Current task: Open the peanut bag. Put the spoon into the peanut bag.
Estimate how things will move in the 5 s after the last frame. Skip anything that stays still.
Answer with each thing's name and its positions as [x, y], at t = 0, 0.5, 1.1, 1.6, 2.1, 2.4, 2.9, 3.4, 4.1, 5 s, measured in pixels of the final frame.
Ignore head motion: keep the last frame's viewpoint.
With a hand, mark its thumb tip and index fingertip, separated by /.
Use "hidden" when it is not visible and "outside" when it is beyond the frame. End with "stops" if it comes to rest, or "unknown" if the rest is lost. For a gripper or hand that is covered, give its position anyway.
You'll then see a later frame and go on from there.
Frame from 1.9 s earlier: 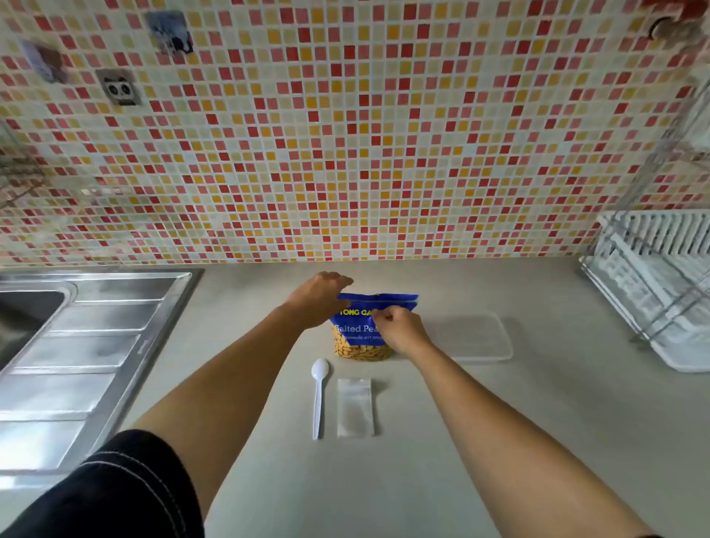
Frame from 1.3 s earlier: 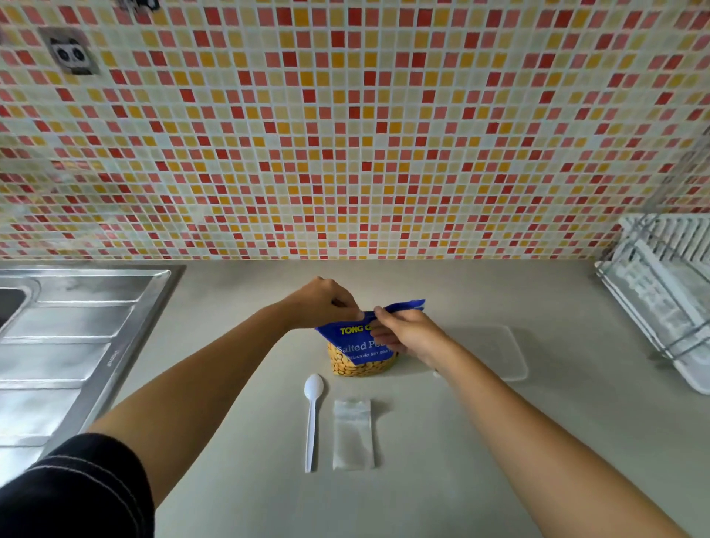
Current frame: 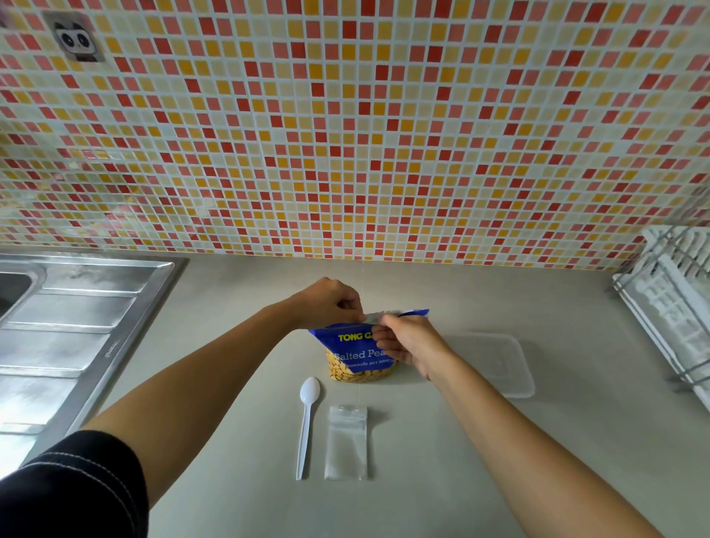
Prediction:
blue salted peanut bag: [359, 351] [355, 352] [369, 354] [371, 353] [372, 361] [368, 365] [368, 367] [373, 362] [376, 359] [372, 368]
white plastic spoon: [306, 423] [306, 423] [306, 423] [306, 423] [306, 423] [306, 423] [302, 415] [338, 285] [346, 314] [345, 314]
left hand: [361, 311]/[357, 311] [362, 299]/[357, 300] [344, 314]/[354, 309] [350, 308]/[356, 290] [350, 300]/[343, 287] [306, 330]/[305, 323] [296, 427]/[290, 435] [316, 291]/[312, 282] [340, 287]/[335, 292] [323, 379]/[326, 379]
right hand: [378, 318]/[371, 331] [379, 343]/[373, 359] [395, 335]/[387, 323] [404, 331]/[397, 306] [403, 321]/[394, 309] [396, 326]/[398, 310] [411, 318]/[402, 305] [413, 312]/[406, 302] [413, 313]/[405, 302] [397, 397]/[388, 393]

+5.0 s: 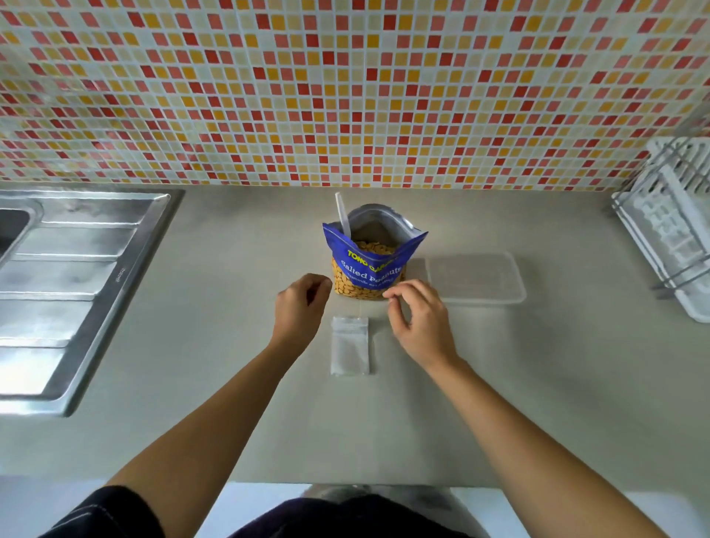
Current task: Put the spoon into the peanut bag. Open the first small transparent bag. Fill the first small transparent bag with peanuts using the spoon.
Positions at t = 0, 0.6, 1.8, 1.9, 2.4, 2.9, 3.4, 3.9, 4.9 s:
white plastic spoon: [344, 220] [344, 220] [344, 220] [344, 220] [344, 220] [344, 220] [344, 220] [344, 230] [359, 226]
small transparent zip bag: [351, 345] [351, 347] [372, 306] [372, 306] [376, 293] [379, 284] [406, 270] [413, 253] [428, 237]
left hand: [326, 287]/[329, 288] [345, 330]/[345, 327] [343, 298]/[340, 291] [339, 297]/[344, 292] [344, 285]/[347, 290] [361, 277]/[366, 280] [333, 213]/[328, 211] [347, 205]/[338, 215] [326, 195]/[333, 208]
right hand: [395, 298]/[387, 297] [383, 353]/[394, 329] [389, 304]/[398, 288] [389, 303]/[398, 288] [402, 294]/[410, 274] [359, 314]/[376, 251] [379, 282]/[393, 243] [392, 249]/[403, 227] [404, 243]/[419, 216]

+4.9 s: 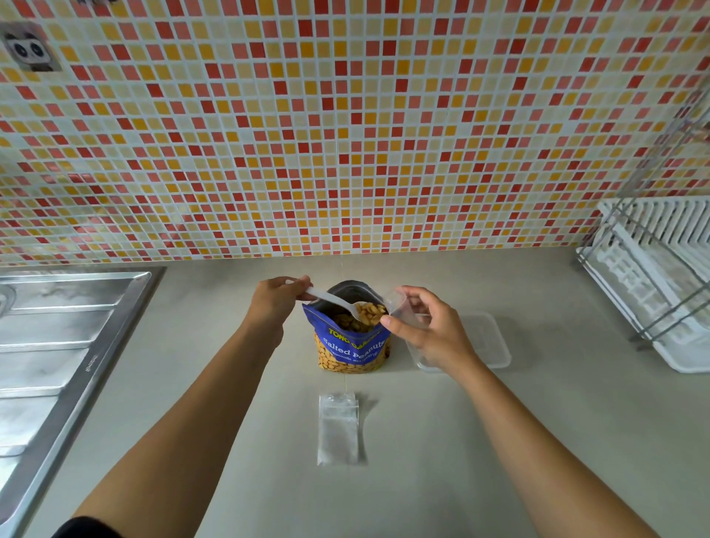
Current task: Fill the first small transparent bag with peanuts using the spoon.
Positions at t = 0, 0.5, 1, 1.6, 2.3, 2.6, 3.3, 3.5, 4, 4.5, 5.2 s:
white plastic spoon: [338, 302] [311, 280] [330, 240] [342, 302] [339, 304] [337, 298] [313, 259] [336, 249] [325, 298] [313, 299] [313, 299]
small transparent zip bag: [406, 314] [382, 309] [365, 292] [392, 328] [395, 330] [396, 326] [368, 303] [362, 295] [380, 312] [412, 306] [505, 417]
left hand: [304, 275]/[312, 287] [277, 251]/[282, 257] [324, 204]/[323, 221] [342, 288]/[338, 289] [325, 276]/[328, 291] [313, 270]/[318, 283] [292, 221]/[299, 233] [330, 213]/[330, 224] [318, 274]/[315, 279] [397, 313]/[392, 300] [484, 434]/[487, 430]
right hand: [383, 320]/[396, 291] [358, 320]/[377, 283] [342, 297]/[362, 273] [367, 306]/[383, 289] [371, 306]/[385, 292] [373, 307]/[389, 289] [342, 308]/[362, 279] [338, 296]/[358, 273] [365, 283]/[384, 288] [397, 272]/[418, 287] [500, 392]/[511, 389]

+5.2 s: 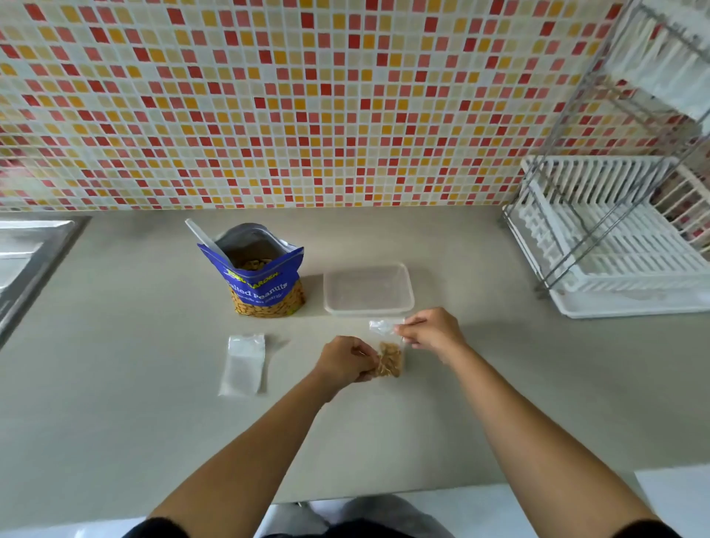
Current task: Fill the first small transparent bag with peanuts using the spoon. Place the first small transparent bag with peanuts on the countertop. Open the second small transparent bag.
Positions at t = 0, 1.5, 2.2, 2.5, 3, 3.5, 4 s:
small transparent zip bag: [388, 351] [374, 354] stops
small transparent zip bag: [243, 365] [252, 363] [234, 341] [234, 329] [234, 318] [245, 319] [241, 314]
left hand: [372, 366]/[374, 362] [243, 373]/[246, 356] [207, 330]/[213, 336] [212, 324]/[212, 324] [207, 310]/[208, 312] [210, 311]/[214, 308] [224, 313]/[230, 309]
right hand: [392, 331]/[403, 328] [280, 381]/[298, 353] [258, 339]/[260, 339] [259, 326]/[257, 328] [268, 307]/[268, 311] [283, 311]/[285, 301] [224, 339]/[245, 284]

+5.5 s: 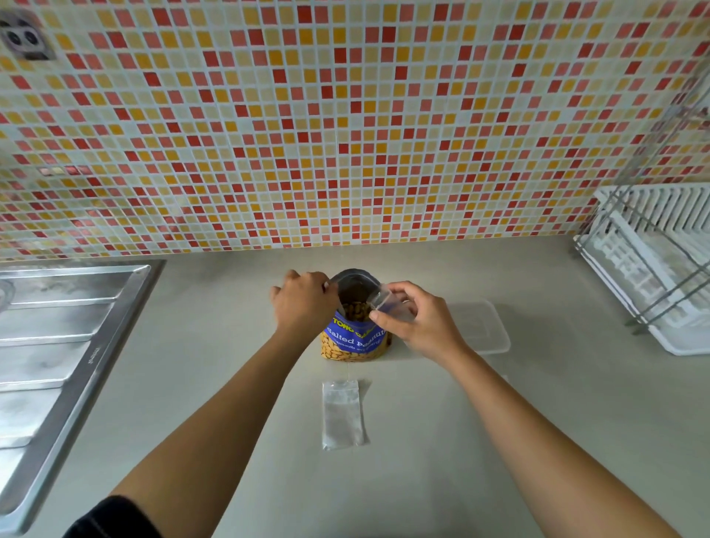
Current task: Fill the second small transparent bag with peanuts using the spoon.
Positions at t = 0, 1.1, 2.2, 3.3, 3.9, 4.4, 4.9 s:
white plastic spoon: hidden [311, 273] [346, 285] [324, 281] [318, 284] [321, 242] [318, 256]
small transparent zip bag: [390, 307] [386, 296] [399, 299] [403, 291] [396, 293] [374, 286] [380, 296]
left hand: [326, 274]/[326, 285] [276, 245]/[284, 252] [342, 265]/[340, 267] [288, 253]/[296, 261] [280, 261]/[291, 269] [303, 199]/[308, 215] [294, 218]/[301, 229]
right hand: [372, 314]/[381, 291] [366, 307]/[379, 277] [377, 288]/[392, 276] [381, 290]/[396, 273] [377, 299]/[392, 275] [352, 292]/[368, 266] [362, 281]/[384, 274]

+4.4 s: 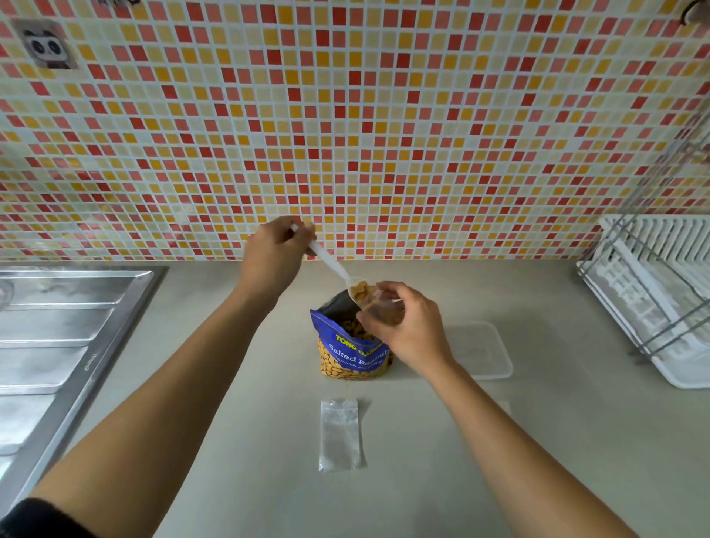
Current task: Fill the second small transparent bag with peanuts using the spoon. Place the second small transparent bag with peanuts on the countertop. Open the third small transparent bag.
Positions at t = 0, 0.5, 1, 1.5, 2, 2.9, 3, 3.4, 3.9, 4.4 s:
white plastic spoon: [330, 261] [325, 275] [322, 293] [320, 309] stops
small transparent zip bag: [379, 307] [385, 318] [422, 324] [457, 364] [473, 431] [467, 434] stops
small transparent zip bag: [339, 435] [339, 435] [339, 435] [339, 435] [339, 435] [345, 428] [345, 429] [342, 428] [350, 400] [366, 407]
left hand: [313, 218]/[318, 233] [304, 235]/[310, 247] [365, 304]/[359, 295] [446, 378]/[452, 381] [462, 440]/[458, 440] [329, 424]/[330, 408] [330, 424]/[329, 417] [331, 418]/[330, 416] [319, 388]/[323, 398] [328, 401]/[321, 402]
right hand: [357, 313]/[374, 286] [368, 301]/[390, 296] [408, 292]/[436, 310] [464, 342]/[467, 337] [470, 408]/[471, 408] [355, 424]/[353, 400] [355, 425]/[354, 404] [351, 414]/[356, 410] [364, 401]/[379, 385] [373, 400]/[385, 376]

